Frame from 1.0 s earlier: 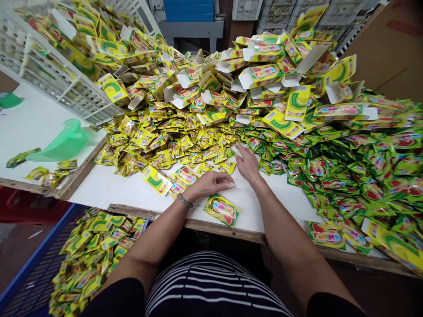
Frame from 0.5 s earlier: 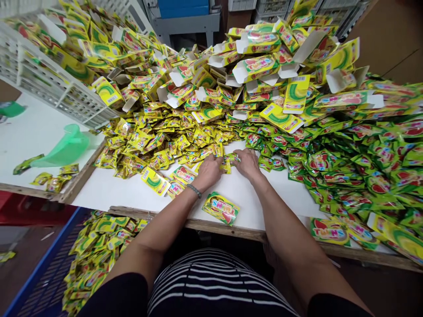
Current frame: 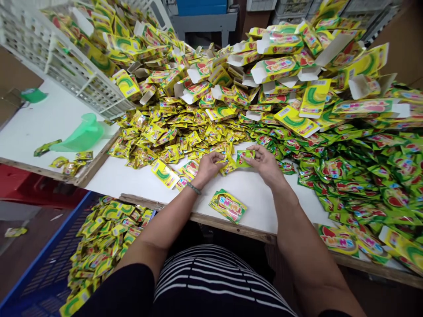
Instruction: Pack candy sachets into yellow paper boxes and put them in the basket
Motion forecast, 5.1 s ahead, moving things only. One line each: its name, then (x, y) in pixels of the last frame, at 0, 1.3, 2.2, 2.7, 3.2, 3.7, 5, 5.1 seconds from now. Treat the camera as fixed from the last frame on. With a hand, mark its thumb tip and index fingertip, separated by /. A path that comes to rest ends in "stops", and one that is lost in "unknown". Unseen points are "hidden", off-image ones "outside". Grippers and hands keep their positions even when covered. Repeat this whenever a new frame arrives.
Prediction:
yellow watermelon-print candy box: (190, 170) (193, 178) (204, 167) (220, 173) (219, 170) (219, 170) (219, 174) (217, 174)
green candy sachet: (245, 158) (233, 162) (234, 163) (234, 163) (230, 158) hidden hidden hidden
left hand: (230, 164)/(223, 161) (202, 176)/(198, 155) (214, 162)/(205, 158) (228, 170)/(222, 163) (228, 168)/(225, 162) (226, 165)/(220, 158) (222, 162)/(215, 157) (222, 162)/(215, 158)
right hand: (238, 160)/(243, 152) (229, 165)/(229, 162) unknown

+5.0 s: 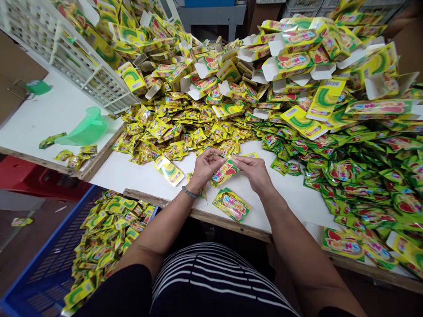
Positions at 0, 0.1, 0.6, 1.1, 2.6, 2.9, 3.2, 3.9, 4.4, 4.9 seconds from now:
yellow watermelon-print candy box: (225, 172) (223, 172) (223, 171) (221, 173) (230, 202) stops
yellow watermelon-print candy box: (250, 158) (250, 158) (250, 158) (250, 158) (225, 160) (225, 164) (219, 162) (213, 160) (214, 159) (222, 166)
green candy sachet: hidden hidden hidden hidden (249, 152) (241, 162) (232, 153) hidden hidden hidden
left hand: (229, 160)/(221, 155) (228, 160)/(221, 156) (226, 158)/(220, 155) (229, 159)/(220, 153) (225, 160)/(220, 157) (227, 165)/(224, 161) (221, 163)/(220, 155) (218, 157)/(214, 153) (218, 156)/(214, 153) (228, 161)/(225, 157)
right hand: (231, 161)/(229, 158) (231, 161)/(229, 158) (233, 162)/(230, 162) (230, 162)/(224, 163) (249, 154)/(249, 152) (239, 166)/(242, 164) (237, 155)/(238, 153) (246, 157)/(244, 155) (236, 153)/(243, 154) (232, 157)/(236, 158)

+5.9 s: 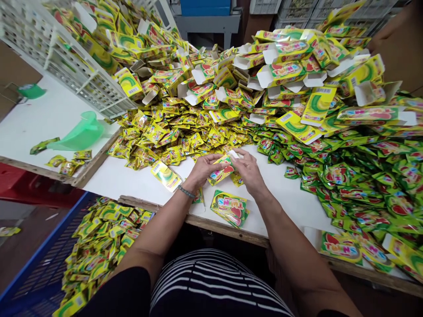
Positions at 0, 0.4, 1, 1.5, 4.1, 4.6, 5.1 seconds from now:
left hand: (230, 167)/(227, 159) (225, 156)/(220, 146) (228, 163)/(217, 153) (228, 162)/(222, 155) (85, 282)/(64, 274) (222, 188)/(220, 190) (226, 179)/(220, 179)
right hand: (231, 158)/(227, 166) (230, 158)/(227, 155) (230, 161)/(226, 160) (232, 164)/(228, 163) unknown

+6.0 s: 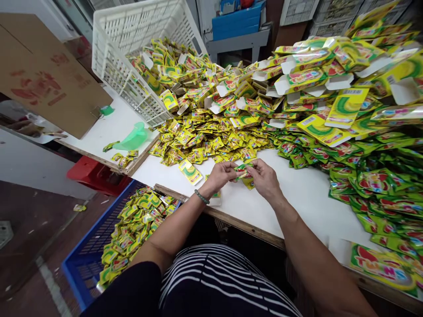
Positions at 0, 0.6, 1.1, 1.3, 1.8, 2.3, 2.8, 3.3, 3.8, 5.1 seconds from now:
yellow watermelon-print candy box: (211, 186) (211, 186) (211, 186) (211, 186) (211, 186) (211, 186) (211, 186) (230, 175) (237, 178) (232, 182)
green candy sachet: (243, 170) (253, 167) (256, 166) (257, 166) (244, 173) (251, 173) (254, 168) (260, 163) (256, 166) (249, 166)
small yellow candy sachet: (248, 181) (248, 181) (250, 180) (242, 168) (242, 177) (249, 168) (250, 164) hidden hidden hidden
left hand: (246, 174)/(240, 171) (256, 163)/(246, 163) (257, 181)/(246, 172) (250, 171)/(242, 165) (244, 174)/(232, 171) (217, 189)/(205, 182) (211, 178)/(225, 167) (235, 185)/(231, 173) (244, 178)/(240, 173) (241, 177)/(240, 170)

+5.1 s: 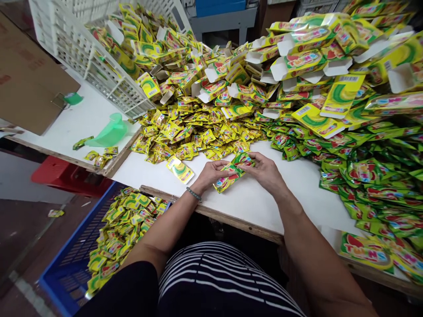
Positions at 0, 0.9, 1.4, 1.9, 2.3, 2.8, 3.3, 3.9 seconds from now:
yellow watermelon-print candy box: (226, 179) (228, 176) (228, 174) (224, 169) (226, 177) (227, 182) (229, 175) (227, 174)
left hand: (236, 174)/(233, 166) (236, 174)/(232, 163) (235, 172)/(231, 162) (226, 163)/(219, 155) (229, 167)/(225, 162) (230, 171)/(227, 165) (233, 165)/(233, 159) (228, 162)/(225, 156)
right hand: (238, 165)/(240, 157) (234, 162)/(234, 166) (235, 159)/(233, 165) (230, 167)/(232, 160) (230, 168)/(233, 159) (229, 170)/(231, 168) (234, 161)/(234, 164) (233, 165)/(227, 161)

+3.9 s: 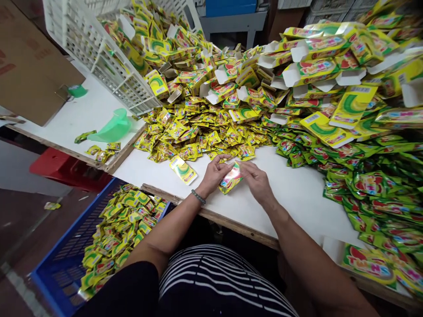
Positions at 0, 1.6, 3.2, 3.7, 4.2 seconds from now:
yellow watermelon-print candy box: (231, 177) (235, 200) stops
open yellow candy box: (328, 129) (328, 129) (328, 129) (277, 162) (248, 160)
left hand: (235, 165)/(230, 159) (245, 157)/(248, 146) (272, 165)/(264, 148) (271, 160)/(279, 148) (245, 160)/(242, 158)
right hand: (240, 169)/(232, 164) (255, 162)/(258, 157) (270, 152)/(266, 152) (282, 157)/(291, 146) (279, 145)/(275, 146)

